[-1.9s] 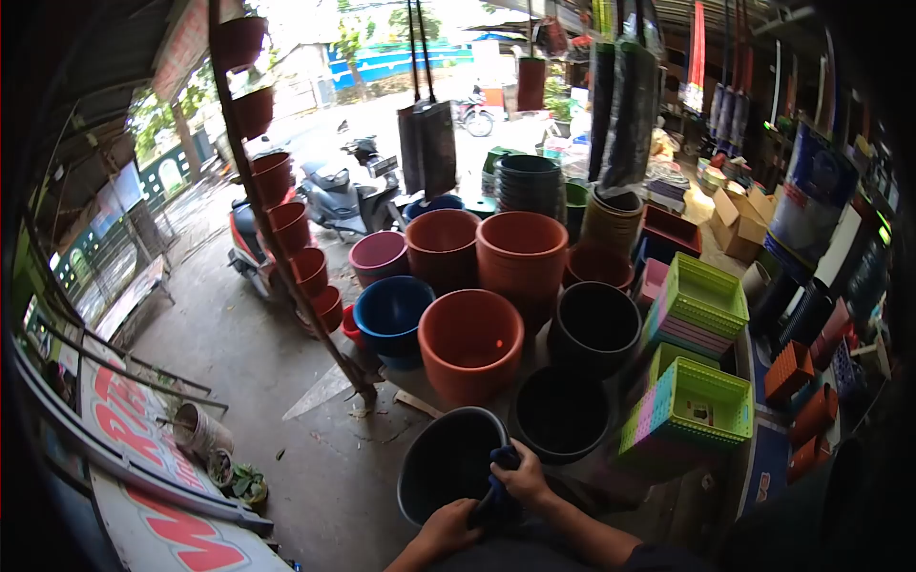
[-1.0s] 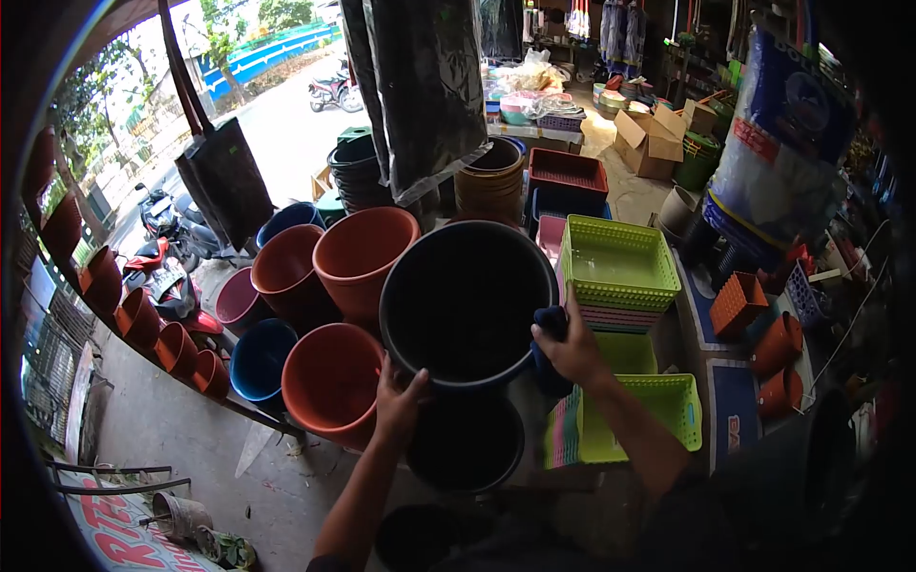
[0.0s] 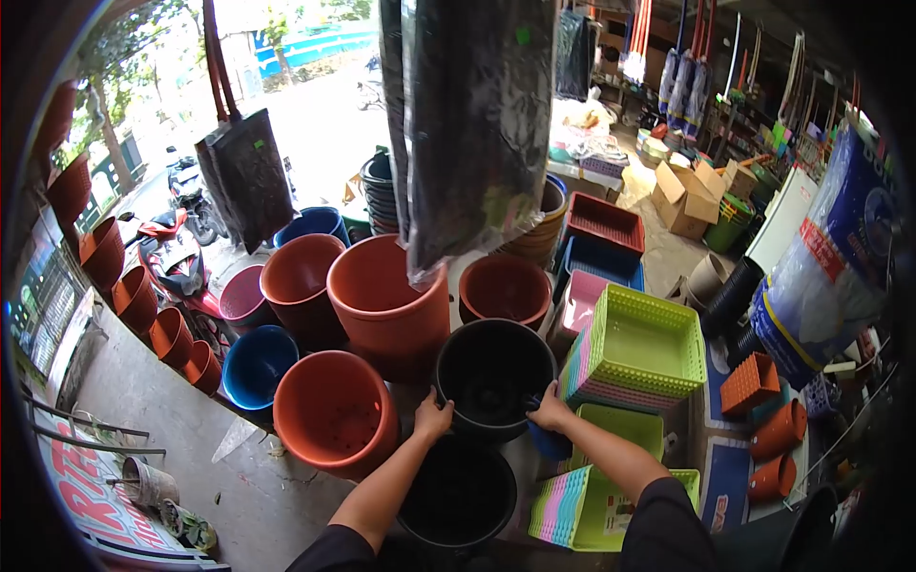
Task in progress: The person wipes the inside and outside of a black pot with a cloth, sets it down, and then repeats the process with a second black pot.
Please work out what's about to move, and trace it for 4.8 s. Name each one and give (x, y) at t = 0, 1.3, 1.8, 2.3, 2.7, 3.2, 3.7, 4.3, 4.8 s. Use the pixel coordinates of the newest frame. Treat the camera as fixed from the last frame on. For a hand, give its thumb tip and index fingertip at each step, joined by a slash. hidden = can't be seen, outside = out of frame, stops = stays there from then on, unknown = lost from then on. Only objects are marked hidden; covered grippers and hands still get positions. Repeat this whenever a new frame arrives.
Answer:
black plastic pot: hidden outside (399, 568) (401, 569) (396, 570) outside (352, 564) outside outside
blue cloth: (547, 430) (386, 561) (420, 565) outside outside outside hidden hidden hidden
left hand: (452, 402)/(432, 387) outside outside outside outside outside outside outside outside
right hand: (526, 415)/(562, 378) (389, 566)/(389, 558) (418, 563)/(425, 546) (420, 564)/(436, 554) (410, 568)/(428, 553) outside (386, 546)/(384, 544) outside outside

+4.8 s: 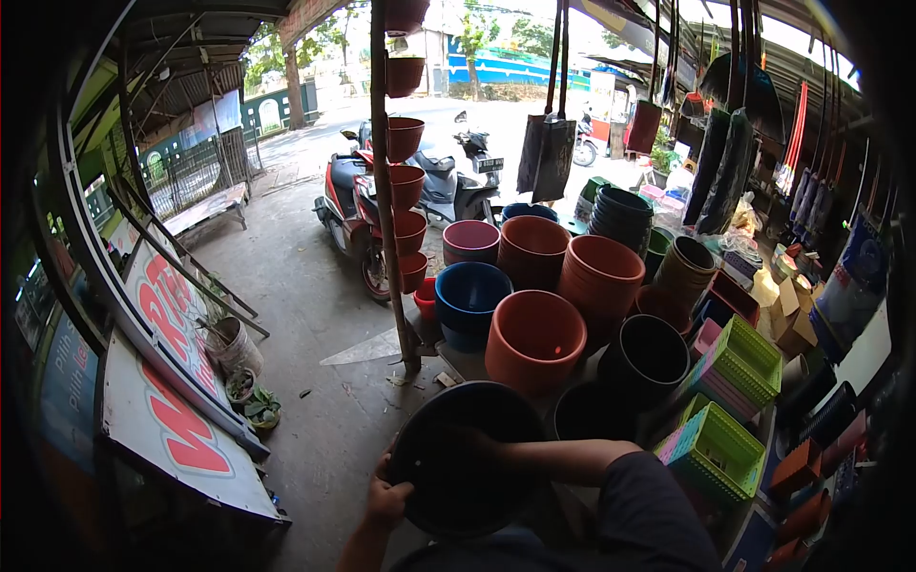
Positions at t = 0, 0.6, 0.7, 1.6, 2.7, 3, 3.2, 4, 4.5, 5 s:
black plastic pot: (467, 458) (461, 465) (459, 463) (411, 448) (396, 444) (408, 438) (413, 438) (436, 463) (432, 475) (389, 446)
blue cloth: hidden hidden hidden hidden (442, 499) (460, 479) (458, 490) (401, 497) (443, 393) (372, 467)
left hand: (411, 489)/(405, 453) (410, 503)/(397, 460) (412, 502)/(396, 458) (366, 477)/(352, 455) (338, 472)/(333, 442) (369, 472)/(347, 448) (432, 508)/(429, 495) (389, 479)/(399, 478) (364, 497)/(384, 491) (321, 448)/(357, 440)
right hand: (456, 490)/(455, 484) (398, 467)/(389, 461) (433, 429)/(417, 432) (478, 462)/(469, 442) (466, 506)/(442, 490) (480, 480)/(462, 470) (475, 480)/(457, 472) (417, 513)/(392, 479) (439, 403)/(438, 413) (376, 508)/(353, 469)

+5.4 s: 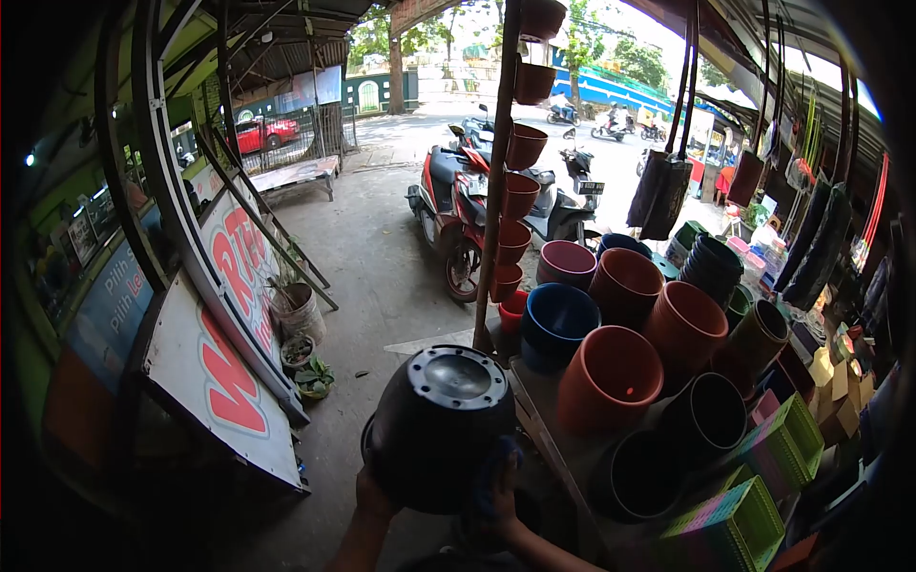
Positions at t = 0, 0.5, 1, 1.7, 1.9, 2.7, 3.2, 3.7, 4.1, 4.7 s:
black plastic pot: (439, 429) (466, 481) (464, 469) (482, 481) (466, 477) (482, 479) (514, 462) (558, 454) (633, 438) (726, 393)
blue cloth: (498, 475) (507, 415) (442, 460) (503, 420) (464, 448) (564, 442) (605, 468) (633, 463) (710, 451) (768, 431)
left hand: (371, 453)/(401, 442) (385, 470)/(409, 470) (409, 456)/(432, 456) (428, 471)/(441, 474) (410, 461)/(434, 465) (433, 477)/(461, 479) (480, 461)/(494, 461) (604, 498)/(600, 488) (665, 499)/(663, 477) (728, 399)/(717, 385)
right hand: (472, 500)/(492, 463) (512, 425)/(500, 433) (445, 496)/(432, 457) (509, 430)/(499, 429) (476, 493)/(452, 454) (537, 464)/(555, 426) (622, 473)/(603, 472) (631, 447)/(642, 425) (704, 446)/(714, 424) (767, 423)/(781, 408)

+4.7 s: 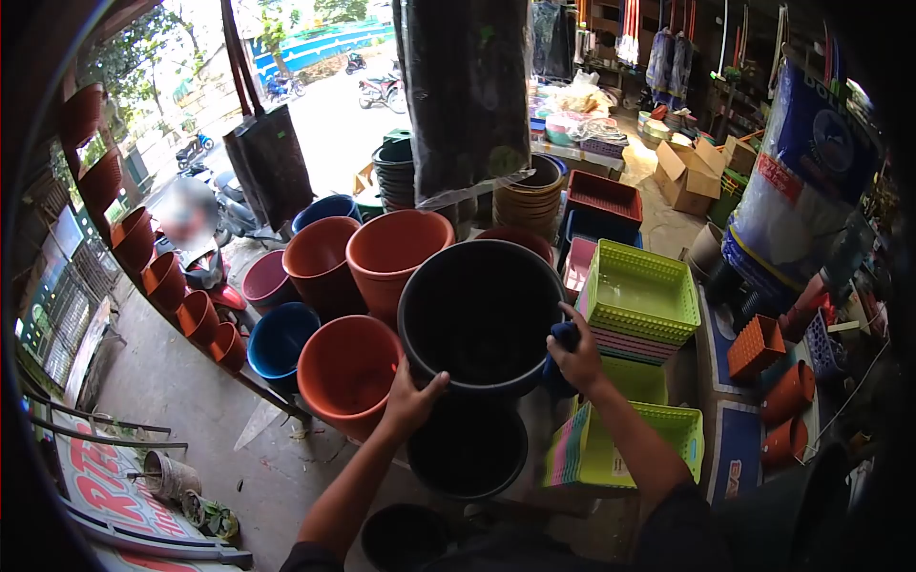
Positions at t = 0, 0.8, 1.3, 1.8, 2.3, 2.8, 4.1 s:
black plastic pot: (482, 317) (503, 336) stops
black plastic pot: (404, 538) (404, 538) (404, 538) (404, 538) (398, 542) (408, 543) (308, 547)
blue cloth: (563, 347) (555, 370) (517, 372) (408, 491) (428, 526) (449, 534) (341, 518)
left hand: (445, 372)/(429, 351) (473, 362)/(442, 338) (454, 391)/(442, 380) (378, 552)/(383, 559) outside outside outside/(265, 565)
right hand: (552, 341)/(565, 305) (540, 357)/(568, 322) (497, 370)/(511, 356) (386, 500)/(392, 488) (423, 536)/(428, 521) (437, 525)/(445, 513) (337, 518)/(346, 513)

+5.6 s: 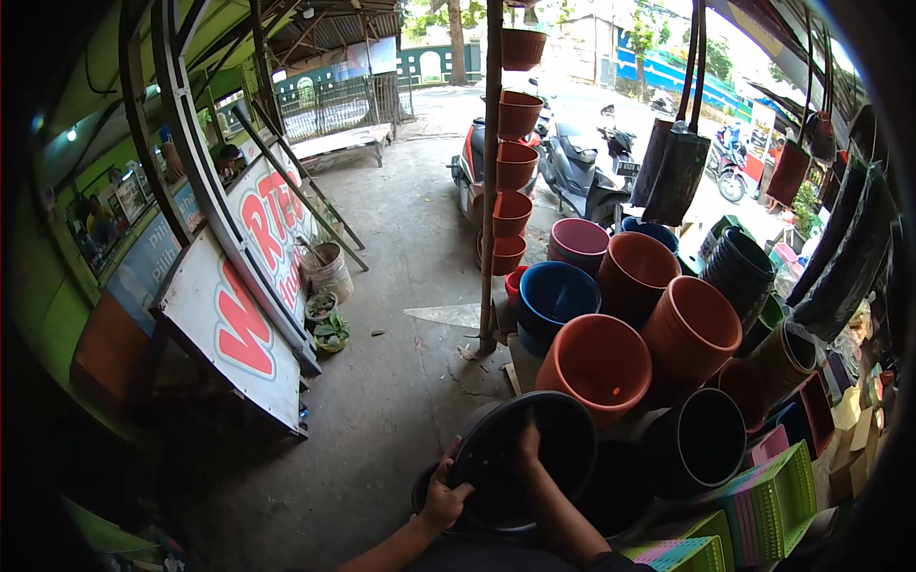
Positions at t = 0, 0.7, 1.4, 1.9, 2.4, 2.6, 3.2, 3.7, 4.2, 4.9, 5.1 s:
black plastic pot: (521, 460) (486, 452) (481, 445) (483, 466) (503, 480) (492, 479) (463, 476) (457, 459) (449, 451) (437, 466) (458, 458)
blue cloth: hidden hidden (450, 489) (537, 424) (457, 462) (465, 451) (492, 437) (506, 416) (508, 481) (505, 436) (438, 491)
left hand: (475, 487)/(464, 447) (434, 452)/(432, 438) (440, 456)/(423, 426) (443, 485)/(429, 450) (457, 492)/(457, 459) (449, 488)/(446, 453) (411, 471)/(406, 452) (411, 460)/(416, 439) (410, 491)/(378, 467) (445, 500)/(440, 492) (421, 465)/(424, 472)
right hand: (532, 405)/(503, 411) (527, 474)/(520, 456) (443, 491)/(433, 498) (552, 431)/(525, 424) (460, 478)/(442, 459) (474, 450)/(460, 429) (501, 437)/(500, 425) (506, 421)/(508, 405) (489, 487)/(505, 483) (496, 454)/(500, 431) (461, 500)/(441, 472)

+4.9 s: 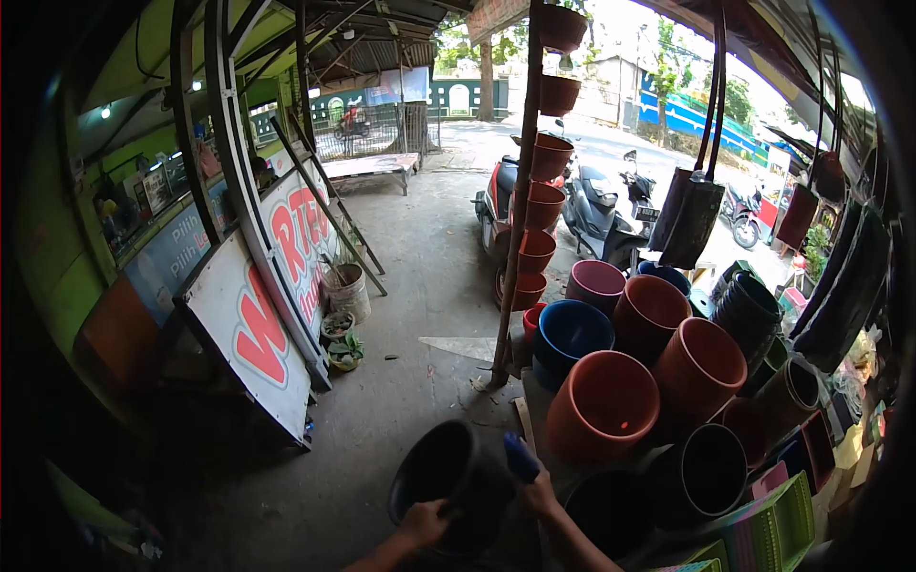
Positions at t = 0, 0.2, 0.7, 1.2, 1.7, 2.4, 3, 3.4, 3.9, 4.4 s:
black plastic pot: (449, 483) (473, 476) (478, 502) (474, 475) (450, 464) (473, 476) (481, 484) (459, 472) (461, 478) (442, 477)
blue cloth: (520, 458) (454, 504) (475, 446) (451, 481) (547, 456) (455, 468) (548, 421) (474, 476) (532, 443) (502, 472)
left hand: (456, 515)/(450, 508) (438, 478)/(439, 487) (450, 505)/(449, 500) (417, 461)/(443, 464) (375, 464)/(402, 463) (425, 468)/(445, 470) (412, 491)/(426, 486) (408, 473)/(429, 472) (405, 483)/(425, 480) (392, 480)/(411, 477)
right hand: (509, 474)/(515, 453) (474, 514)/(459, 485) (494, 463)/(476, 431) (450, 510)/(435, 467) (535, 459)/(515, 456) (464, 501)/(442, 461) (553, 423)/(544, 423) (499, 510)/(461, 478) (534, 453)/(536, 436) (510, 476)/(498, 480)

